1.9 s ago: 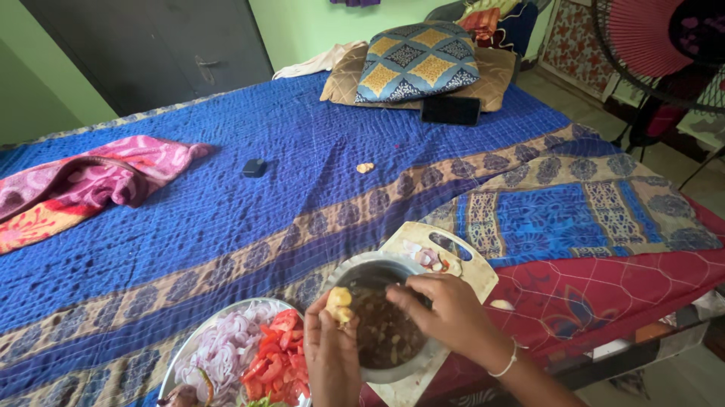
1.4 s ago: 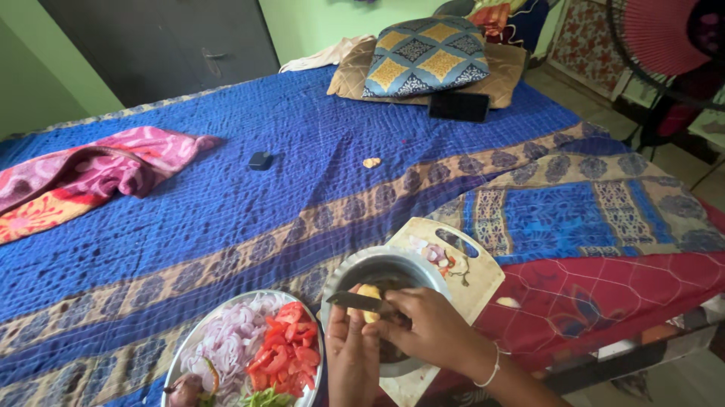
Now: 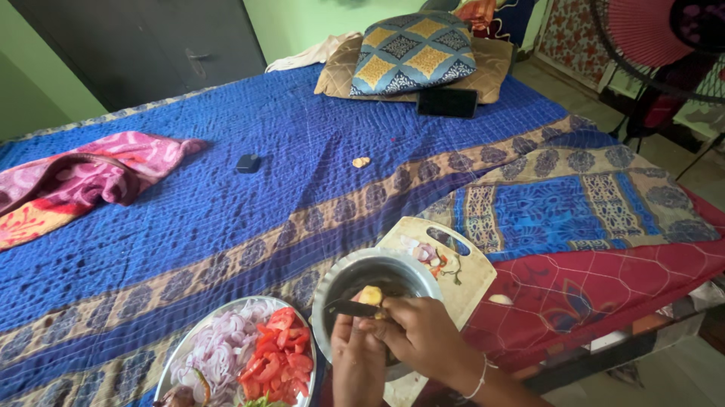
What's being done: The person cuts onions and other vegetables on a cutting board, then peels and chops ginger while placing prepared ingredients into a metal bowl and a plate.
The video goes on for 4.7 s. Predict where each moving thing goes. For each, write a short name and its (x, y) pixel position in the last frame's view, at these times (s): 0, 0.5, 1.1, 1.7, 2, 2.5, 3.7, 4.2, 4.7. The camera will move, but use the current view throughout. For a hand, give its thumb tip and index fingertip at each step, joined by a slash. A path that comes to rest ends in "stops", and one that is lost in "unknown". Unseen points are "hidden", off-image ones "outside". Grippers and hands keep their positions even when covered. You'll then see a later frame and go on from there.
steel bowl with brown water: (376, 311) (376, 311) (372, 319) (324, 284) (301, 256) stops
blue-handled knife: (367, 310) (398, 280) (431, 257) (390, 314) (355, 286) (443, 316) (438, 362) (417, 340) (407, 340)
peeled ginger root: (370, 300) (334, 307) (306, 331) outside (351, 378) (394, 324) (387, 332) (386, 311) (384, 311)
left hand: (361, 315)/(363, 295) (330, 322)/(328, 299) (273, 336)/(316, 318) (298, 381)/(299, 356) (366, 395)/(331, 365) (400, 340)/(389, 320) (388, 342)/(381, 322) (390, 319)/(382, 298) (387, 317)/(378, 297)
right hand: (366, 325)/(378, 317) (389, 314)/(418, 294) (413, 295)/(426, 282) (366, 275)/(368, 273) (333, 250)/(336, 251) (456, 338)/(447, 310) (447, 385)/(434, 356) (436, 387)/(429, 345) (426, 392)/(409, 336)

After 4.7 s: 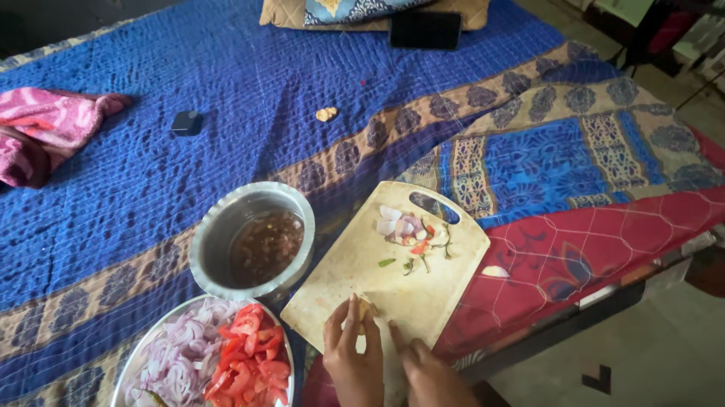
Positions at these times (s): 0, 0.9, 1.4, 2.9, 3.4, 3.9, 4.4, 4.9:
blue-handled knife: (391, 326) (387, 330) (386, 323) (401, 313) (417, 303) (412, 308) (398, 289) (425, 271)
peeled ginger root: (362, 310) (360, 311) (348, 316) (380, 310) (393, 325) (336, 318) (389, 317) (418, 290)
left hand: (367, 315)/(354, 294) (362, 316)/(349, 293) (357, 316)/(339, 296) (365, 323)/(360, 311) (378, 338)/(373, 315) (330, 340)/(329, 324) (371, 333)/(364, 315) (396, 292)/(398, 281)
right hand: (415, 379)/(393, 323) (415, 378)/(395, 332) (408, 377)/(396, 329) (425, 368)/(410, 309) (432, 346)/(423, 300) (416, 335)/(414, 299) (401, 309)/(390, 306) (424, 276)/(427, 293)

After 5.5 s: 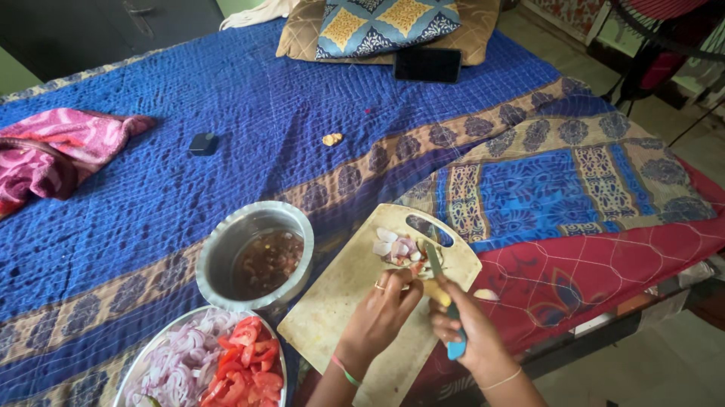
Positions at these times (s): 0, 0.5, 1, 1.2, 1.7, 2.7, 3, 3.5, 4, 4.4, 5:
blue-handled knife: (439, 278) (463, 262) (337, 247) (283, 238) (424, 313) (454, 319) (447, 324) (456, 317) (444, 326) (433, 331) (408, 333)
peeled ginger root: (436, 293) (443, 279) (323, 254) (285, 264) (284, 265) (273, 270) (274, 266) (263, 250) (249, 251) (245, 258) (235, 254)
left hand: (402, 303)/(415, 283) (379, 256)/(385, 252) (290, 315)/(292, 280) (289, 320)/(292, 283) (281, 267)/(284, 262) (264, 251)/(260, 245) (277, 269)/(277, 248) (260, 251)/(255, 243) (245, 255)/(236, 246) (243, 253)/(230, 250) (227, 249)/(232, 247)
right hand: (449, 283)/(437, 281) (458, 274)/(445, 276) (322, 270)/(330, 241) (283, 260)/(285, 231) (407, 319)/(410, 300) (439, 332)/(443, 314) (434, 336)/(437, 318) (445, 333)/(447, 315) (438, 340)/(440, 321) (430, 347)/(433, 323) (406, 347)/(403, 322)

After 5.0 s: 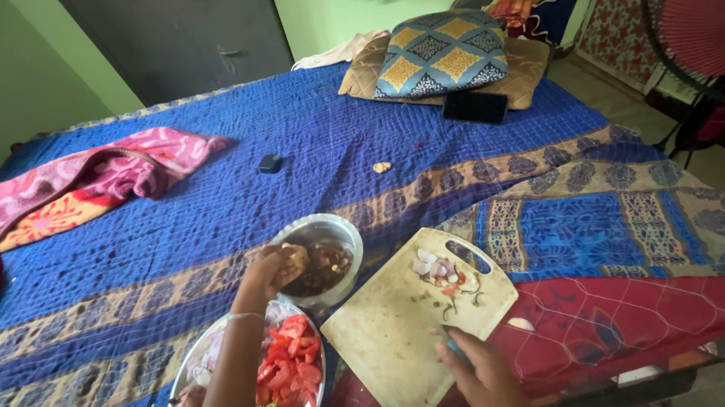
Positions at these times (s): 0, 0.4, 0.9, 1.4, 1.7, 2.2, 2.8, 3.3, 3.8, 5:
blue-handled knife: (447, 340) (437, 312) (435, 341) (432, 343) (429, 338) (428, 338) (429, 338) (427, 340) (423, 334) (421, 335)
peeled ginger root: (296, 256) (353, 275) (406, 325) (406, 318) (404, 317) (406, 320) (405, 318) (403, 326) (400, 323) (398, 322)
left hand: (290, 250)/(294, 249) (339, 280)/(348, 261) (406, 333)/(405, 305) (411, 324)/(403, 302) (409, 323)/(403, 299) (409, 325)/(401, 300) (406, 326)/(401, 301) (397, 335)/(399, 310) (398, 334)/(398, 307) (401, 333)/(394, 307)
right hand: (445, 353)/(443, 330) (446, 346)/(445, 326) (451, 391)/(449, 347) (451, 391)/(436, 346) (450, 394)/(434, 339) (443, 392)/(433, 338) (448, 390)/(434, 340) (450, 390)/(435, 334) (448, 387)/(431, 334) (449, 394)/(429, 337)

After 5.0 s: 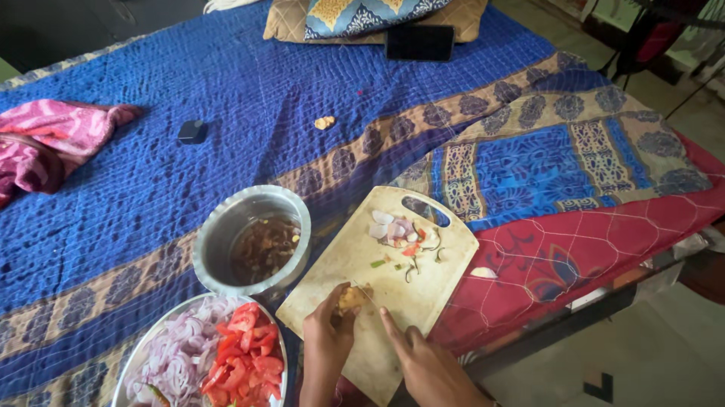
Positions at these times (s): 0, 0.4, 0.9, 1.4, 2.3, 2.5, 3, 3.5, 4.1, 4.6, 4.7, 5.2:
blue-handled knife: (378, 308) (368, 293) (417, 284) (395, 316) (394, 317) (413, 336) (406, 334) (391, 331) (394, 342) (430, 291) (431, 285) (395, 334)
peeled ginger root: (352, 300) (351, 298) (353, 307) (365, 314) (377, 326) (378, 339) (367, 323) (364, 321) (360, 325) (358, 336) (355, 337) (362, 336)
left hand: (357, 310)/(346, 284) (355, 307)/(345, 282) (355, 317)/(346, 294) (359, 335)/(357, 312) (376, 346)/(377, 331) (372, 354)/(376, 342) (362, 342)/(364, 328) (366, 338)/(366, 326) (362, 338)/(362, 330) (359, 351)/(351, 339) (361, 352)/(347, 334) (372, 353)/(351, 330)
right hand: (413, 361)/(387, 309) (406, 344)/(381, 297) (441, 338)/(419, 286) (421, 368)/(404, 319) (418, 365)/(401, 318) (435, 376)/(425, 336) (430, 378)/(418, 339) (415, 377)/(400, 333) (428, 397)/(406, 351) (447, 326)/(433, 286) (453, 324)/(438, 285) (421, 378)/(406, 335)

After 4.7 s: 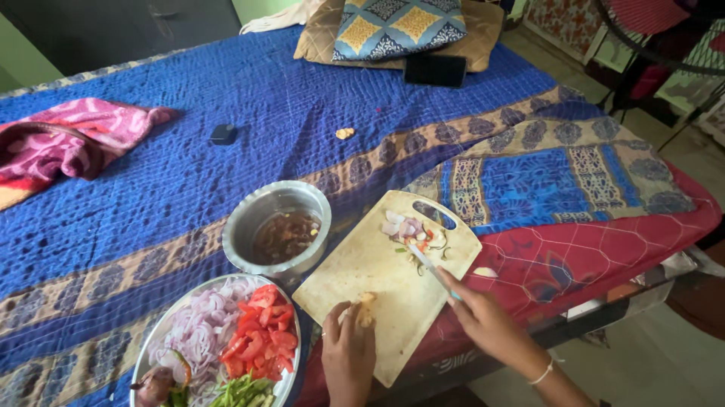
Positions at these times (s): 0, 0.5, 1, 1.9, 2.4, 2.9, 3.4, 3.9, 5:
blue-handled knife: (434, 270) (399, 312) (394, 323) (394, 320) (400, 323) (393, 336) (400, 292) (388, 316) (388, 313)
peeled ginger root: (365, 309) (370, 309) (372, 305) (370, 305) (367, 299) (362, 290) (363, 291) (362, 291) (359, 286)
left hand: (369, 323)/(358, 305) (378, 326)/(361, 303) (380, 324)/(361, 302) (372, 322)/(359, 297) (358, 317)/(356, 292) (359, 309)/(354, 287) (359, 302)/(356, 287) (360, 300)/(358, 290) (355, 300)/(354, 293)
right hand: (452, 305)/(440, 271) (421, 352)/(410, 313) (421, 360)/(410, 335) (413, 349)/(398, 311) (414, 353)/(417, 330) (405, 365)/(406, 350) (409, 316)/(415, 312) (397, 334)/(405, 332) (397, 335)/(405, 329)

